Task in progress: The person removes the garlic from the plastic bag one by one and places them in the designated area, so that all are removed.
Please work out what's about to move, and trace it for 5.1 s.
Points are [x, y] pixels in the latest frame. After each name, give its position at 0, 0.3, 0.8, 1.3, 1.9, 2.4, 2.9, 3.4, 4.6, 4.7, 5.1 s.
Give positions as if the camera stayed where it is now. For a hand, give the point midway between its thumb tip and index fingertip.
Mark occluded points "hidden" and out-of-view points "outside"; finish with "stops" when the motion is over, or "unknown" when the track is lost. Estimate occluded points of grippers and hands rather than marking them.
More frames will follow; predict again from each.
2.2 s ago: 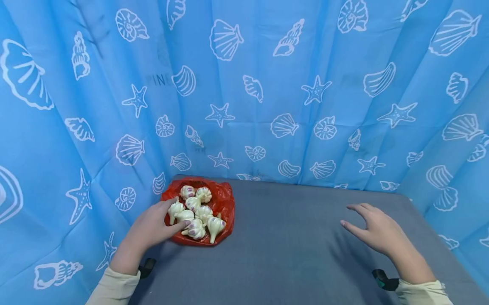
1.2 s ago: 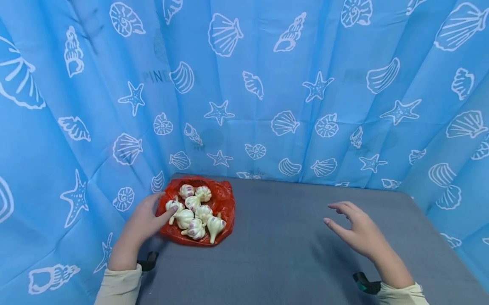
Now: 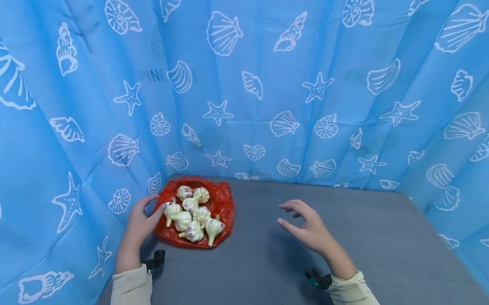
right hand: [284, 214] [274, 213] [262, 215] [251, 218] [237, 223] [227, 227] [220, 228] [217, 227] [216, 227] [215, 227] [220, 224]

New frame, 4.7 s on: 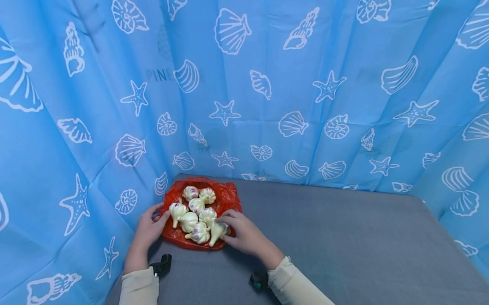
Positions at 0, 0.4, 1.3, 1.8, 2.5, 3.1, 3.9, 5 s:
white garlic bulb: [219, 230] [222, 226] [252, 217] [270, 209] [301, 203] [314, 208] [316, 214] [317, 212]
right hand: [222, 229] [227, 227] [257, 216] [277, 210] [309, 203] [322, 206] [325, 212] [330, 206]

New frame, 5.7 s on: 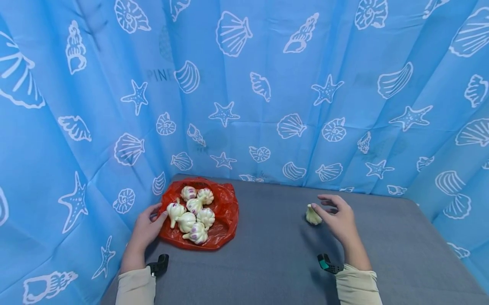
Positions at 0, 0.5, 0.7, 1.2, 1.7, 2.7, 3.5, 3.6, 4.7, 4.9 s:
right hand: [320, 200] [303, 199] [293, 201] [269, 204] [249, 210] [218, 222] [205, 227] [204, 228] [200, 233] [200, 233]

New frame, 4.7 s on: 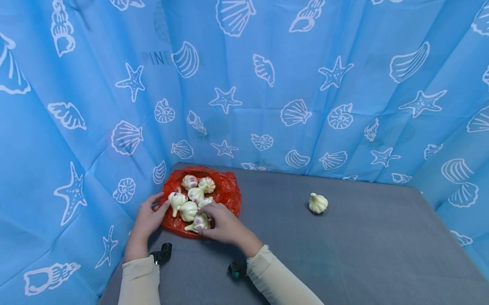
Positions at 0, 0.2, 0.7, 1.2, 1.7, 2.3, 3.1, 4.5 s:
purple-streaked garlic bulb: [200, 224] [200, 224] [200, 224] [207, 220] [224, 212] [250, 201] [276, 199] [281, 199]
right hand: [202, 223] [203, 223] [205, 221] [212, 216] [230, 210] [257, 201] [283, 198] [288, 199]

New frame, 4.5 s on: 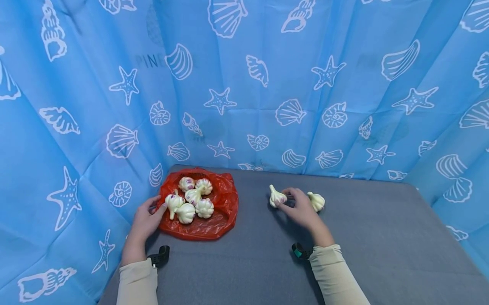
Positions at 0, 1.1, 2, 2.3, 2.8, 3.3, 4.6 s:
right hand: [284, 199] [283, 198] [242, 199] [222, 203] [212, 203] stops

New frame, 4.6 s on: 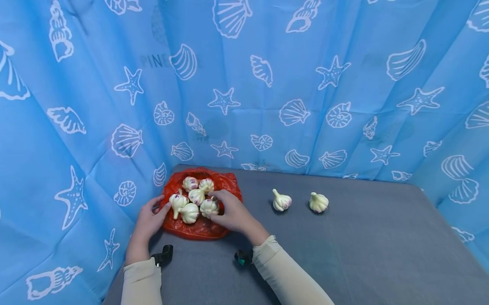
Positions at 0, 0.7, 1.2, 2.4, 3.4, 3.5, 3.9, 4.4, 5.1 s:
white garlic bulb: [209, 208] [221, 208] [228, 212] [298, 206] [343, 206] stops
right hand: [213, 205] [227, 207] [234, 212] [307, 209] [352, 203] [353, 203] [349, 199] [349, 200] [360, 197]

